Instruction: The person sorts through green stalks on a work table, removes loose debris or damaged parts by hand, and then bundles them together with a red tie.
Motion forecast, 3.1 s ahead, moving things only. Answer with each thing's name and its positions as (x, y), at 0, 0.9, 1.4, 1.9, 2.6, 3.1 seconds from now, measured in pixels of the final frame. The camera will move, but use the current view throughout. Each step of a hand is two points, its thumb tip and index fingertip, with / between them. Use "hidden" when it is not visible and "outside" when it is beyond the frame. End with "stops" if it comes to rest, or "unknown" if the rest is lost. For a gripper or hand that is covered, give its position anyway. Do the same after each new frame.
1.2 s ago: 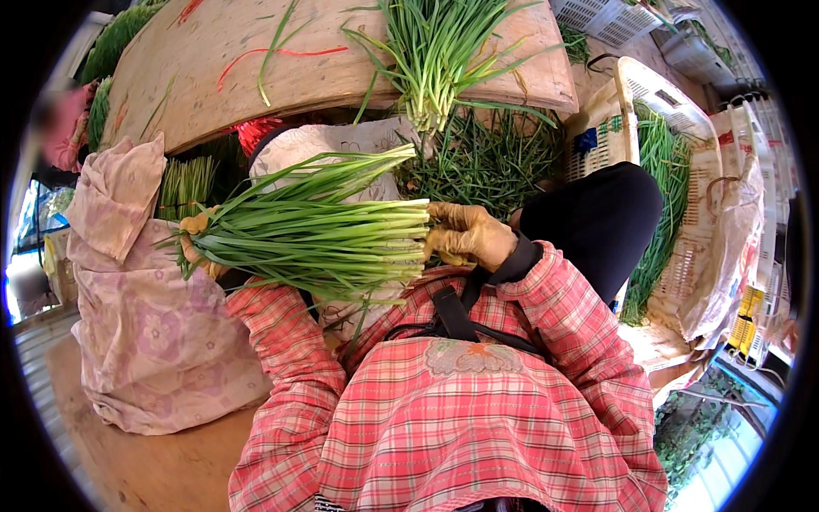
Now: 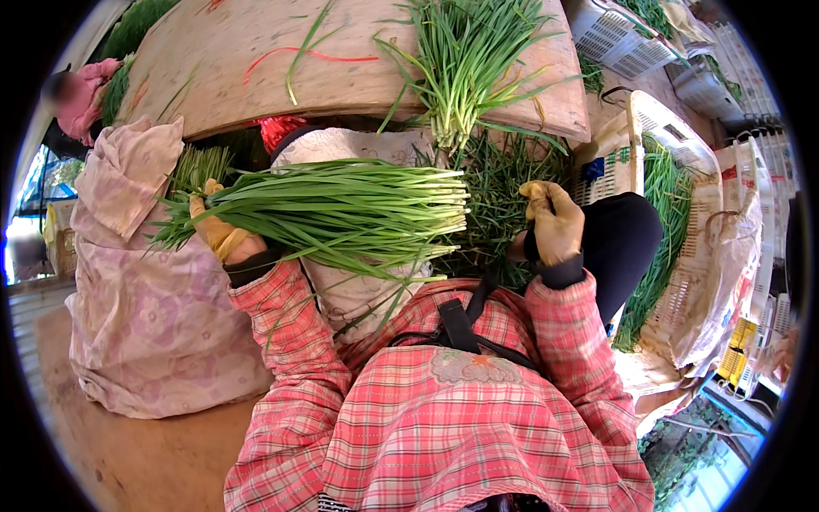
bunch of green stalks: (335, 211) (333, 206) (323, 207) (324, 211) (316, 212) (325, 204)
left hand: (197, 198)/(208, 187) (191, 204)/(204, 195) (191, 207)/(203, 198) (191, 211)/(202, 199) (187, 213)/(205, 202) (196, 214)/(213, 203)
right hand: (526, 190)/(522, 192) (489, 204)/(488, 201) (462, 245)/(438, 223) (489, 212)/(490, 189) (444, 197)/(420, 173) (535, 228)/(541, 202)

